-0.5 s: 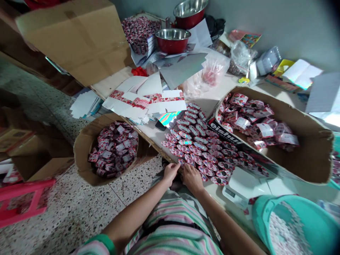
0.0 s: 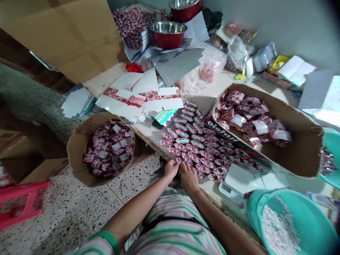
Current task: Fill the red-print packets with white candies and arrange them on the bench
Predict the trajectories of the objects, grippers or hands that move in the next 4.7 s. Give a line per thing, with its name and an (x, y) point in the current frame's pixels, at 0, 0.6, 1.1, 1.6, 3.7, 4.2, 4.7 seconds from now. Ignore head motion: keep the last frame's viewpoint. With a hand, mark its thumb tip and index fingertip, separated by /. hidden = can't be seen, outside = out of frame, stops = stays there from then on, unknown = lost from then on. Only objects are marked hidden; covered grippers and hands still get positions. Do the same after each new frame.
small red-print candy packet: hidden (186, 178) (207, 192) (216, 181) hidden hidden hidden
left hand: (180, 162)/(178, 166) (183, 176)/(186, 177) (205, 191)/(206, 192) (217, 181)/(218, 180) unknown
right hand: (183, 174)/(180, 165) (191, 179)/(186, 176) (211, 196)/(207, 195) (223, 185)/(218, 183) unknown

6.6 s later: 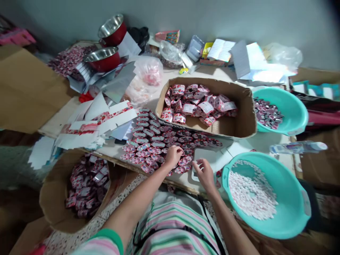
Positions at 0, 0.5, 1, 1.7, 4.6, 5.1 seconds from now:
small red-print candy packet: (181, 152) (185, 147) hidden hidden hidden hidden
left hand: (182, 152)/(183, 152) (185, 151)/(183, 150) (186, 154)/(180, 151) (179, 160)/(178, 163) (144, 197)/(145, 202) (143, 200)/(144, 204)
right hand: (195, 162)/(197, 164) (251, 186)/(250, 189) (232, 183)/(240, 185) (234, 182)/(232, 187) unknown

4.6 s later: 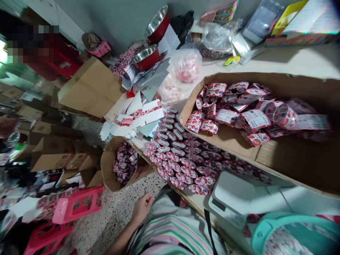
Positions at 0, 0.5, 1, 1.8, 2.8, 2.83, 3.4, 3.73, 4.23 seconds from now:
handful of small dark pink lids: hidden hidden hidden (217, 181) (224, 167) (224, 167) hidden hidden hidden
left hand: (153, 197)/(154, 201) (152, 199)/(152, 203) (180, 185)/(183, 186) (216, 182)/(217, 181) (209, 144)/(202, 140) (209, 144)/(202, 140) (208, 143)/(201, 140) stops

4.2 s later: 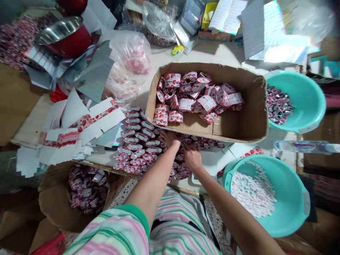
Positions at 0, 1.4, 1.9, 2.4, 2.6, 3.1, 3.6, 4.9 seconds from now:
shallow cardboard box of red-print packets: (207, 103) (210, 105) (212, 85) (210, 88) stops
handful of small dark pink lids: hidden hidden hidden (275, 126) (211, 168) (196, 186) (210, 195) (233, 207)
left hand: (181, 133)/(171, 134) (181, 126)/(185, 125) (188, 113)/(190, 108) (191, 147)/(189, 145) (205, 162)/(208, 168) (198, 185)/(199, 181) (179, 156)/(182, 154) (190, 149)/(182, 146)
right hand: (186, 151)/(182, 142) (257, 114)/(258, 115) unknown

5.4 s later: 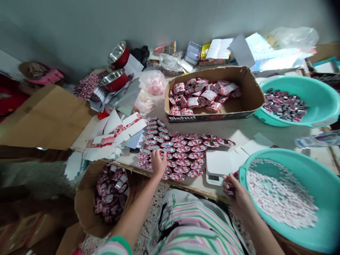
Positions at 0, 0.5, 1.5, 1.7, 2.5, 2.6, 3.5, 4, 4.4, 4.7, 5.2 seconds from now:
handful of small dark pink lids: (231, 188) (229, 194) (245, 202) (244, 201) (239, 194) (235, 190) (229, 189) (230, 189) (230, 189) (233, 181) (227, 177)
left hand: (166, 152)/(165, 151) (157, 153)/(157, 153) (214, 137)/(212, 136) (214, 140)/(214, 137) (226, 165)/(226, 162) (231, 184)/(231, 179) (210, 145)/(212, 143) (215, 146)/(217, 144) (214, 149)/(219, 145) (218, 157)/(223, 152) (232, 183)/(230, 178)
right hand: (229, 174)/(224, 179) (228, 178)/(222, 183) (248, 189)/(236, 191) (249, 188)/(237, 190) (246, 187)/(241, 185) (238, 186)/(237, 183) (231, 185)/(228, 184) (233, 190)/(232, 189) (230, 186)/(228, 184) (234, 178)/(230, 177) (233, 179)/(228, 176)

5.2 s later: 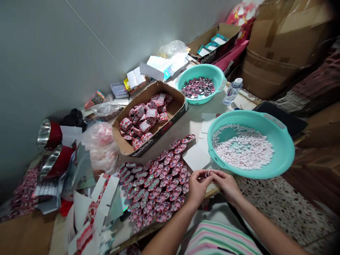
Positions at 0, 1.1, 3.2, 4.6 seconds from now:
holographic sticker sheet: (116, 205) (116, 205) (116, 205) (102, 216)
handful of small dark pink lids: (207, 174) (232, 172) hidden hidden
left hand: (212, 177)/(209, 173) (189, 137)/(187, 135) outside/(111, 250) outside
right hand: (210, 173)/(208, 171) (230, 169)/(229, 170) (161, 244)/(163, 226) outside

